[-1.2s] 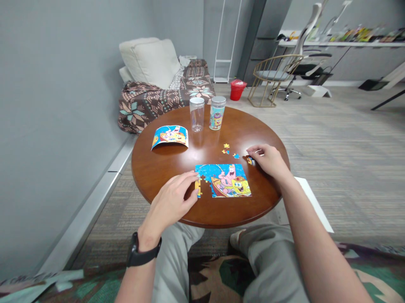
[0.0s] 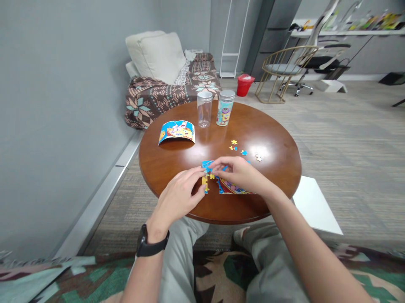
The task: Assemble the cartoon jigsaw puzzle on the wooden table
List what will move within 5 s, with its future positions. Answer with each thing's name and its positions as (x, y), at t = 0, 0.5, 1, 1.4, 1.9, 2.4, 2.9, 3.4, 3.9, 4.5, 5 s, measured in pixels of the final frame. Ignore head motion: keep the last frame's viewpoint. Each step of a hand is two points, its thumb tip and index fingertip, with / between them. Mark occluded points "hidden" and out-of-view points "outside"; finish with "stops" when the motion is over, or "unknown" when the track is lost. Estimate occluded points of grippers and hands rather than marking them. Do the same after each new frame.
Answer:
right hand: (214, 172)/(208, 171) (212, 173)/(207, 174) (218, 178)/(209, 180) (215, 186)/(208, 184) (215, 185)/(207, 182) (222, 179)/(210, 175) (216, 180)/(208, 178) (215, 179)/(209, 176) (220, 180)/(210, 179) (264, 154)/(258, 148) (261, 156)/(256, 151)

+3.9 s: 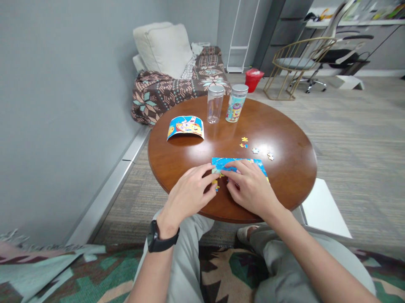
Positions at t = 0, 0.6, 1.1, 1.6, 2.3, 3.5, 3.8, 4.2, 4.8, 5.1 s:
left hand: (213, 183)/(221, 176) (213, 182)/(220, 176) (212, 180)/(217, 176) (214, 168)/(217, 168) (211, 167)/(218, 162) stops
right hand: (230, 177)/(220, 176) (277, 152)/(271, 146) (273, 155)/(268, 149) (278, 154)/(270, 151) (270, 156)/(266, 154) (268, 154)/(263, 149) (253, 143)/(246, 139) (246, 141)/(241, 142) (247, 145)/(243, 141) (245, 147)/(242, 149)

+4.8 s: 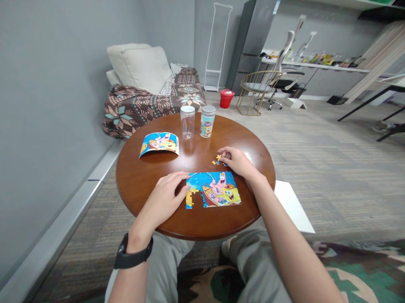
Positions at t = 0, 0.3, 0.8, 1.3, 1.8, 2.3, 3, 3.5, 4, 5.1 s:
yellow puzzle piece: (219, 157) (218, 159) (195, 193) stops
orange, yellow and blue puzzle piece: (216, 162) (216, 162) (216, 162) (216, 162) (216, 162) (216, 162) (216, 162) (216, 162) (216, 162) (198, 197)
left hand: (188, 184)/(192, 178) (187, 184)/(193, 179) (180, 194)/(194, 191) (178, 197)/(196, 197) (178, 196)/(194, 198) (179, 196)/(194, 194) (181, 193)/(193, 189) (181, 195)/(194, 191) (182, 194)/(192, 191) (181, 197)/(194, 197)
right hand: (220, 159)/(216, 155) (217, 162)/(214, 163) (199, 190)/(197, 195) (202, 197)/(196, 197) (201, 209)/(192, 202) (213, 198)/(202, 195) (228, 163)/(225, 161) (229, 165)/(227, 165) (227, 163)/(222, 161) (202, 198)/(197, 200)

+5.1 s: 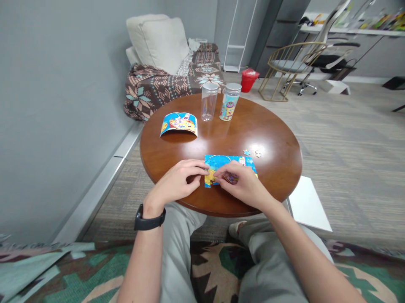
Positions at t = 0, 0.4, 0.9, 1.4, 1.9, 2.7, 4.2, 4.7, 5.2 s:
left hand: (199, 176)/(211, 177) (199, 176)/(212, 177) (199, 177)/(213, 181) (200, 178)/(213, 182) (200, 178)/(213, 182) (200, 167)/(209, 158) (215, 139)/(211, 143) (215, 138)/(211, 143) (213, 139)/(210, 148)
right hand: (219, 178)/(214, 179) (218, 180)/(215, 181) (220, 191)/(210, 189) (219, 194)/(208, 189) (220, 193)/(208, 190) (260, 156)/(255, 150) (249, 157)/(239, 152) (253, 157)/(242, 152) (252, 156)/(245, 155)

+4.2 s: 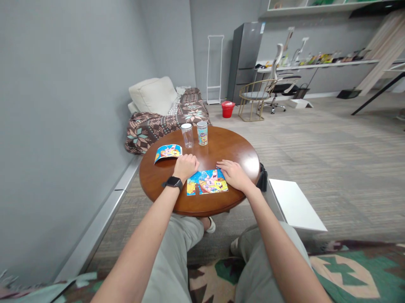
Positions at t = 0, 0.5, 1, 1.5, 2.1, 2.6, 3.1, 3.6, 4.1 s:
left hand: (195, 160)/(193, 163) (194, 160)/(193, 164) (193, 160)/(192, 167) (189, 162)/(184, 168) (190, 160)/(185, 167) (191, 165)/(188, 168) (190, 164)/(188, 167) (189, 165)/(188, 169) (186, 160)/(182, 167)
right hand: (221, 169)/(215, 167) (224, 169)/(217, 167) (224, 169)/(219, 169) (224, 167)/(222, 164) (228, 166)/(225, 166) stops

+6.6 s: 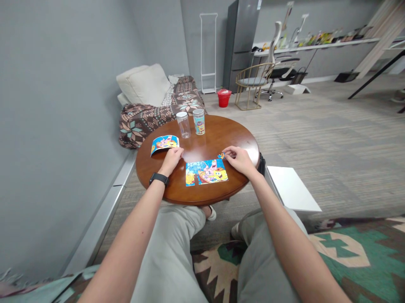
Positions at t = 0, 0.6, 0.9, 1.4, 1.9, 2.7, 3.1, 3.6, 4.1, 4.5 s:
multicolored puzzle piece: (222, 155) (220, 159) (199, 168) (197, 177) stops
left hand: (182, 151)/(180, 157) (197, 160)/(184, 161) stops
right hand: (226, 156)/(222, 154) (220, 158)/(216, 158) (200, 167)/(198, 168) (198, 173)/(197, 175) (207, 182)/(197, 184) (205, 182)/(196, 185) (205, 181)/(195, 183) (201, 179)/(197, 176) stops

